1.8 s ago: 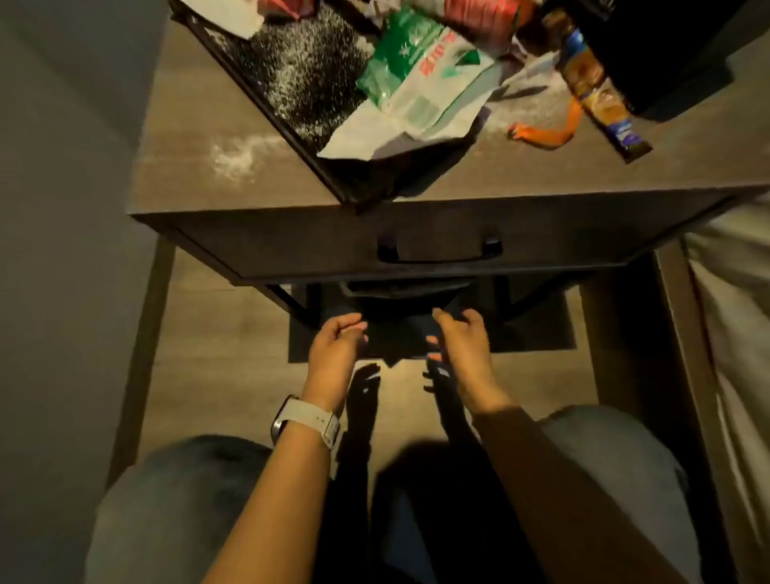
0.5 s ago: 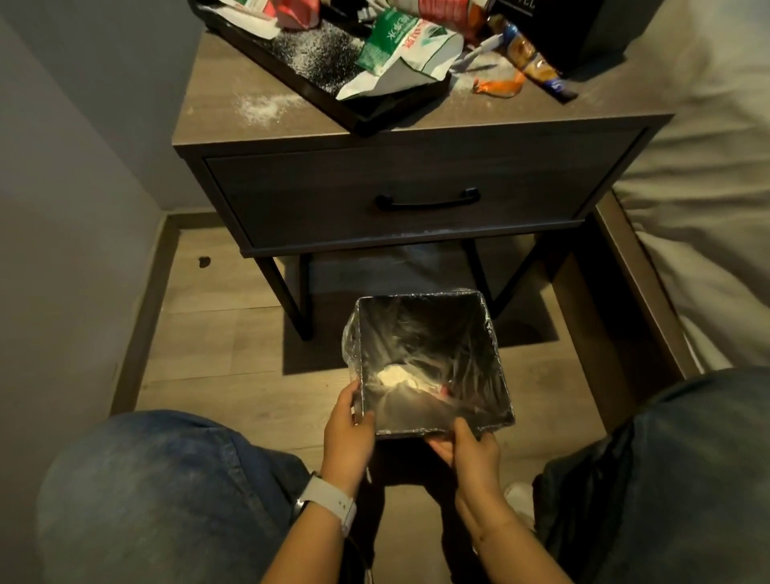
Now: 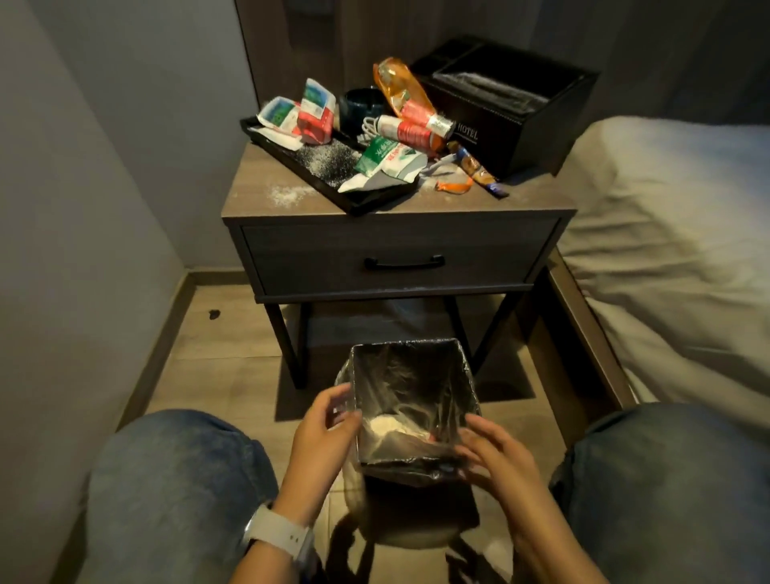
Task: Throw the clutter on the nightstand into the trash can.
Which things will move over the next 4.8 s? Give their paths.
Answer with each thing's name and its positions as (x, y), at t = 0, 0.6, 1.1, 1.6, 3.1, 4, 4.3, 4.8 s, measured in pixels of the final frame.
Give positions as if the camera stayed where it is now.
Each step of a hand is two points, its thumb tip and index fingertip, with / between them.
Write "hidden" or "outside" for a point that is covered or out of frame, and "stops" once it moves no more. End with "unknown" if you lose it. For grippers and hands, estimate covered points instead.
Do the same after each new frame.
square trash can with plastic liner: (409, 409) (407, 371) stops
green and white packet: (387, 164) (387, 164) (395, 156) (402, 144) hidden hidden (427, 386) (427, 386)
brown and blue snack wrapper: (478, 171) (478, 171) (470, 162) (507, 151) hidden hidden hidden hidden
red and white packet: (407, 132) (407, 132) (407, 132) (407, 132) (406, 123) (422, 76) (414, 252) (397, 381)
rolled red and white packet: (428, 119) (428, 119) (428, 119) (428, 119) (434, 132) (491, 137) (471, 266) (424, 374)
left hand: (361, 408)/(354, 380) (373, 185)/(371, 151) (402, 171)/(395, 172) (394, 121)/(397, 119) (409, 118)/(409, 96) (388, 72)/(391, 67) (393, 238)/(395, 233) (382, 375)/(384, 356)
right hand: (460, 429)/(466, 409) (480, 205)/(474, 183) (482, 169)/(490, 177) (537, 162)/(534, 161) (452, 114)/(456, 105) (508, 143)/(503, 119) (490, 266)/(483, 255) (435, 358)/(431, 347)

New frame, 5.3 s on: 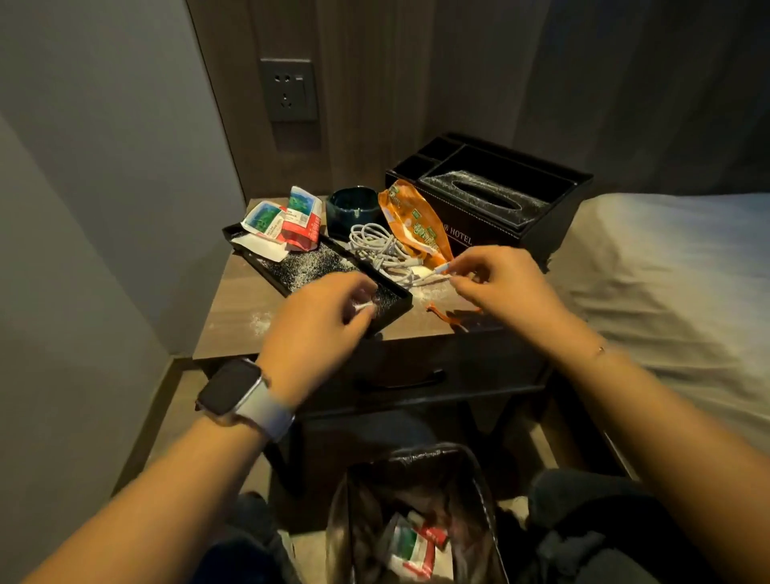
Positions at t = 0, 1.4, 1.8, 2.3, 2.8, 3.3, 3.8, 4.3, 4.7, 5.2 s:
red and white packet with green picture: (302, 219) (302, 196) (328, 321) (407, 495) (408, 519) (402, 540) stops
torn red and white packet with green picture: (263, 228) (263, 228) (263, 228) (263, 228) (263, 228) (263, 228) (274, 221) (283, 224) (276, 205) (375, 434)
orange snack bag: (416, 223) (422, 206) (460, 343) (429, 500) (423, 577) outside stops
left hand: (372, 308)/(378, 290) (304, 221)/(299, 205) (327, 340)/(321, 312) (403, 518)/(399, 510) (407, 531)/(398, 508) (359, 401)/(358, 376) (274, 242)/(272, 225) (270, 204)/(262, 193) (265, 194)/(266, 190) (357, 424)/(357, 412)
right hand: (449, 278)/(444, 270) (462, 209)/(472, 221) (495, 338)/(509, 336) (454, 504)/(460, 514) (441, 526)/(449, 525) (421, 415)/(414, 391) (337, 261)/(331, 240) (332, 244)/(324, 227) (375, 270)/(366, 247) (459, 435)/(452, 405)

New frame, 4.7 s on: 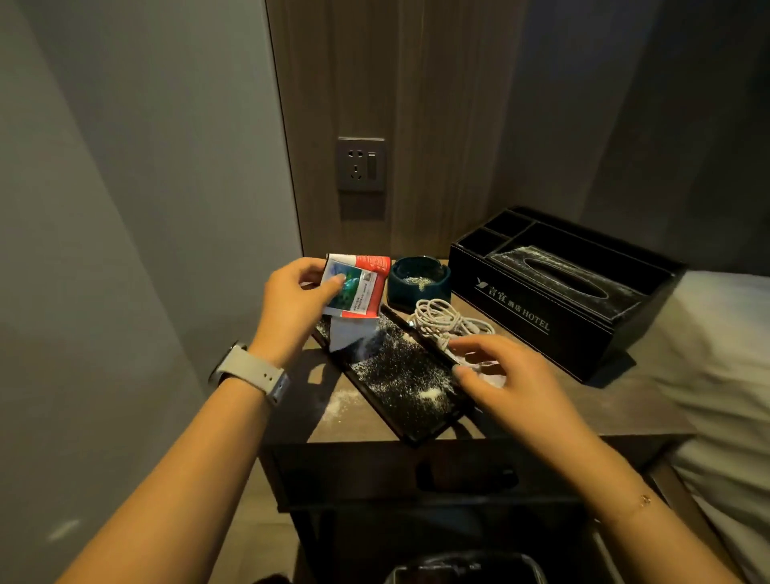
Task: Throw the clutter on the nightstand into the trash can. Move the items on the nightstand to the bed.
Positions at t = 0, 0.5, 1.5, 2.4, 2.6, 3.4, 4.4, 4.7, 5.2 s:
torn red and white packet with green picture: (355, 293) outside outside stops
black hotel tissue box: (563, 289) (563, 289) (563, 289) (547, 292) (577, 299) outside outside stops
left hand: (339, 276)/(340, 271) (436, 570)/(437, 554) (521, 527)/(520, 493) (561, 370)/(572, 350) (570, 327)/(552, 297) outside outside (706, 493)/(702, 460) (378, 398)/(373, 413)
right hand: (455, 368)/(444, 341) outside/(555, 558) (639, 484)/(648, 436) (617, 305)/(645, 312) (734, 325)/(711, 338) outside outside outside (495, 392)/(484, 371)

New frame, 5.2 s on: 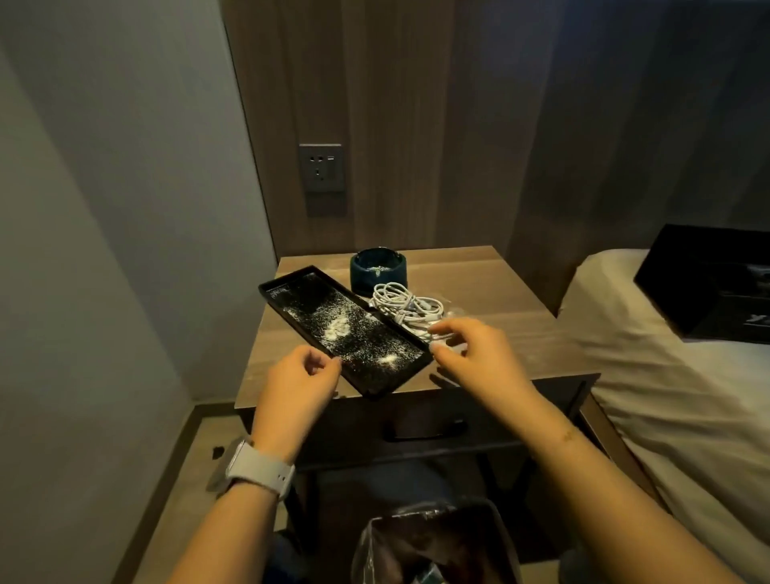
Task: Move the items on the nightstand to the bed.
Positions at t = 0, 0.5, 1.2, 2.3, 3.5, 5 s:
black rectangular tray: (344, 330) (345, 331) (347, 333) (348, 336) (585, 371) outside
coiled white cable: (408, 309) (387, 299) (408, 302) (469, 290) stops
left hand: (339, 356)/(336, 369) (321, 332)/(306, 353) (315, 337)/(305, 350) (317, 334)/(307, 351) (519, 412)/(524, 406) (694, 446)/(711, 433)
right hand: (431, 343)/(423, 329) (379, 312)/(398, 289) (406, 297)/(422, 290) (380, 320)/(397, 321) (716, 418)/(685, 394) outside

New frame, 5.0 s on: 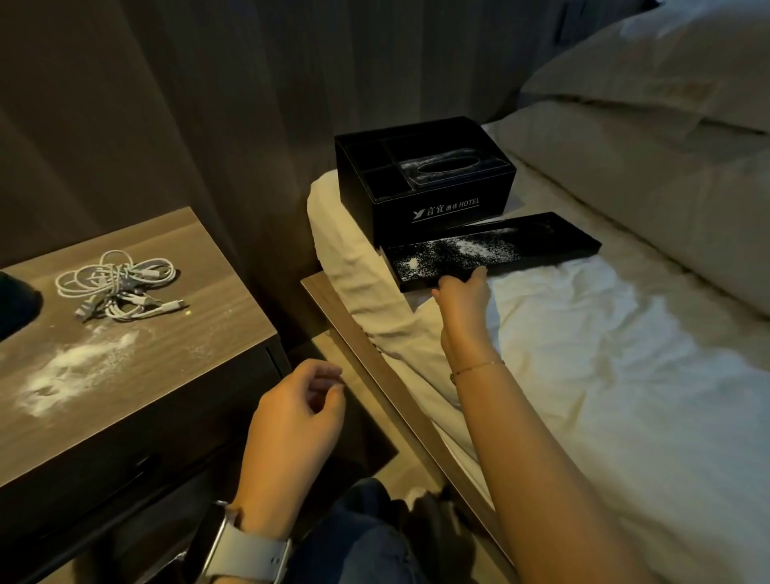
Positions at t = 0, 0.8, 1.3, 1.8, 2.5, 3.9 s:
black rectangular tray: (491, 250) (456, 255) stops
coiled white cable: (118, 288) (118, 288) (102, 287) (127, 280) (154, 258) (578, 279)
dark teal ashtray: (16, 305) (16, 305) (6, 306) (14, 309) (49, 287) (503, 308)
left hand: (341, 387)/(349, 369) outside outside outside outside (476, 309)/(463, 301)
right hand: (447, 288)/(482, 269) (92, 383)/(68, 349) (93, 299)/(102, 265) (76, 281)/(133, 232) (121, 264)/(140, 231) (557, 316)/(545, 297)

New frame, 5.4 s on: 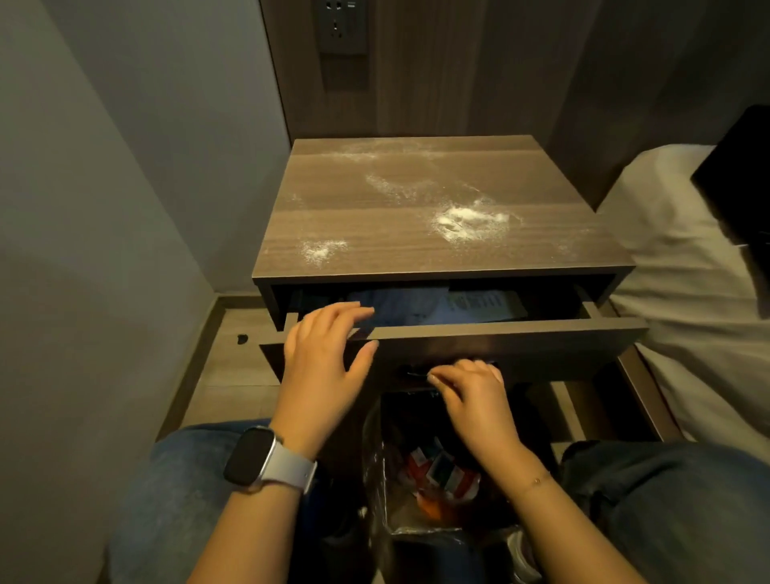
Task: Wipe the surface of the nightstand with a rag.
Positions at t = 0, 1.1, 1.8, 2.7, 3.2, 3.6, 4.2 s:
wooden drawer with black handle: (450, 356) (452, 431) (440, 310) (444, 293) stops
gray fluffy rag: hidden (499, 297) (497, 399) (402, 370) (398, 341) (474, 216) (517, 18)
left hand: (374, 342)/(374, 311) (403, 449)/(402, 429) (395, 328)/(390, 302) (363, 315)/(382, 317) (346, 216)/(372, 212) (376, 61)/(383, 41) outside
right hand: (431, 378)/(425, 372) (529, 289)/(515, 260) (511, 387)/(508, 365) (481, 374)/(495, 328) (451, 361)/(439, 343) (580, 214)/(548, 162) outside

